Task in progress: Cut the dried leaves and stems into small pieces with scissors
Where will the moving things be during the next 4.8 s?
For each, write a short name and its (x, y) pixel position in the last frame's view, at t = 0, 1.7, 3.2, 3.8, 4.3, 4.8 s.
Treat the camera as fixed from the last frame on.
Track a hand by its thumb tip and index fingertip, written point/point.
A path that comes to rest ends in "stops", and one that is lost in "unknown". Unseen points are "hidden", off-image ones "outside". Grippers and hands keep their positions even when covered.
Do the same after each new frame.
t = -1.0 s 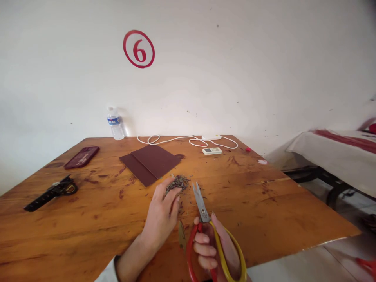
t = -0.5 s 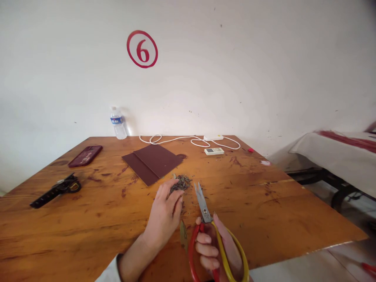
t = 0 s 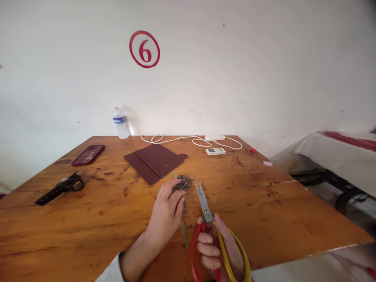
left hand: (179, 196)/(187, 195) (176, 194)/(183, 193) (169, 210)/(176, 216) stops

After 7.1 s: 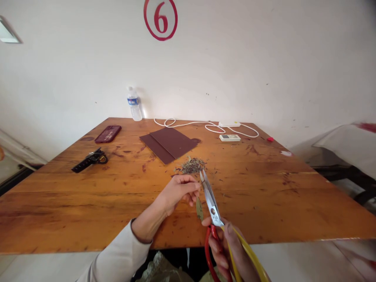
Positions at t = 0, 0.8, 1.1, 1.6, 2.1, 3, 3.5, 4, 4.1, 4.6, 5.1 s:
scissors with red and yellow handles: (216, 220) (213, 221) (213, 222) (212, 221) (234, 200) (233, 201) (221, 207) (209, 203) (208, 201) (209, 203) (211, 203)
dried olive-green leaf: hidden hidden hidden hidden hidden (187, 161) (193, 167) (196, 169) (198, 170) (199, 171) (203, 174)
left hand: (203, 185)/(197, 190) (202, 190)/(199, 193) (202, 185)/(198, 189) (201, 186)/(197, 190) (190, 182)/(193, 186) (181, 156)/(185, 158) (187, 163)/(185, 165) (189, 165)/(184, 170) (191, 167)/(186, 171) (193, 169)/(188, 173) (199, 174)/(195, 179)
right hand: (225, 223)/(205, 227) (229, 224)/(201, 227) (232, 226)/(198, 226) (229, 220)/(202, 223) (243, 197)/(226, 201) (239, 199)/(227, 204) (234, 204)/(210, 215) (226, 202)/(195, 205) (224, 201)/(194, 205) (226, 201)/(196, 206) (226, 202)/(198, 205)

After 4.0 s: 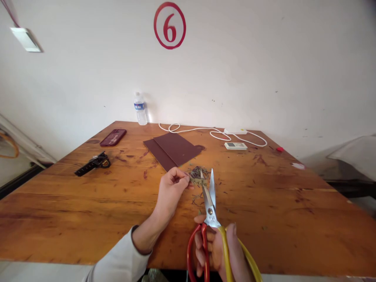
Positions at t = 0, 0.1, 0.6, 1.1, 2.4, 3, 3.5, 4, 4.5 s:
dried olive-green leaf: (199, 181) (201, 182) (202, 183) (206, 187) (206, 189) (206, 192) (206, 192) (202, 185) (205, 189)
left hand: (192, 177)/(186, 182) (193, 179)/(188, 183) (195, 181)/(190, 185) (202, 187)/(197, 191) (202, 191)/(198, 192) (203, 193)/(199, 195) (203, 193)/(199, 195) (199, 186)/(196, 193) (202, 189)/(197, 196)

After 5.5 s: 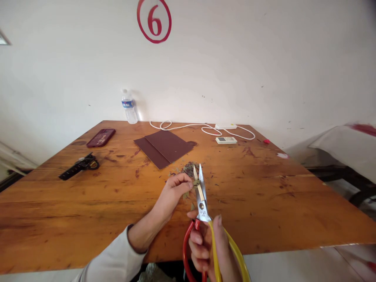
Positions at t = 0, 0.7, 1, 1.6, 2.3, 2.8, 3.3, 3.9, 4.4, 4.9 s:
dried olive-green leaf: (196, 183) (196, 181) (194, 183) (197, 184) (197, 181) (193, 182) (197, 189) (195, 191) (195, 185) (195, 184)
left hand: (193, 185)/(191, 189) (193, 184)/(191, 188) (192, 182)/(189, 190) (195, 184)/(192, 190) (195, 182)/(193, 183) (192, 180)/(187, 181) (197, 183)/(191, 185) (195, 188)/(190, 193) stops
right hand: (218, 213)/(190, 216) (219, 214)/(189, 217) (219, 216)/(186, 218) (218, 213)/(189, 218) (221, 214)/(188, 214) (217, 220)/(186, 216) (214, 221)/(190, 216) (214, 219)/(188, 217) (216, 216)/(190, 217) (219, 216)/(190, 217)

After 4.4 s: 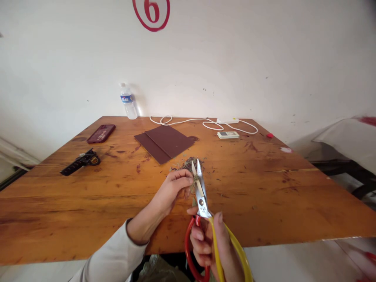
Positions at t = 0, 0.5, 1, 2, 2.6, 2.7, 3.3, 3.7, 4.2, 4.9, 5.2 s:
left hand: (194, 181)/(190, 186) (195, 181)/(191, 185) (195, 179)/(190, 184) (192, 181)/(187, 187) (194, 180)/(187, 187) (193, 180)/(188, 187) (193, 179)/(189, 186) (195, 176)/(191, 181) (193, 172)/(187, 176) stops
right hand: (218, 210)/(191, 211) (220, 210)/(191, 212) (222, 212)/(190, 213) (213, 218)/(187, 214) (215, 216)/(189, 215) (215, 216)/(189, 215) (216, 215)/(189, 215) (221, 210)/(190, 214) (216, 214)/(186, 212) (214, 216)/(188, 217) (214, 217)/(189, 217)

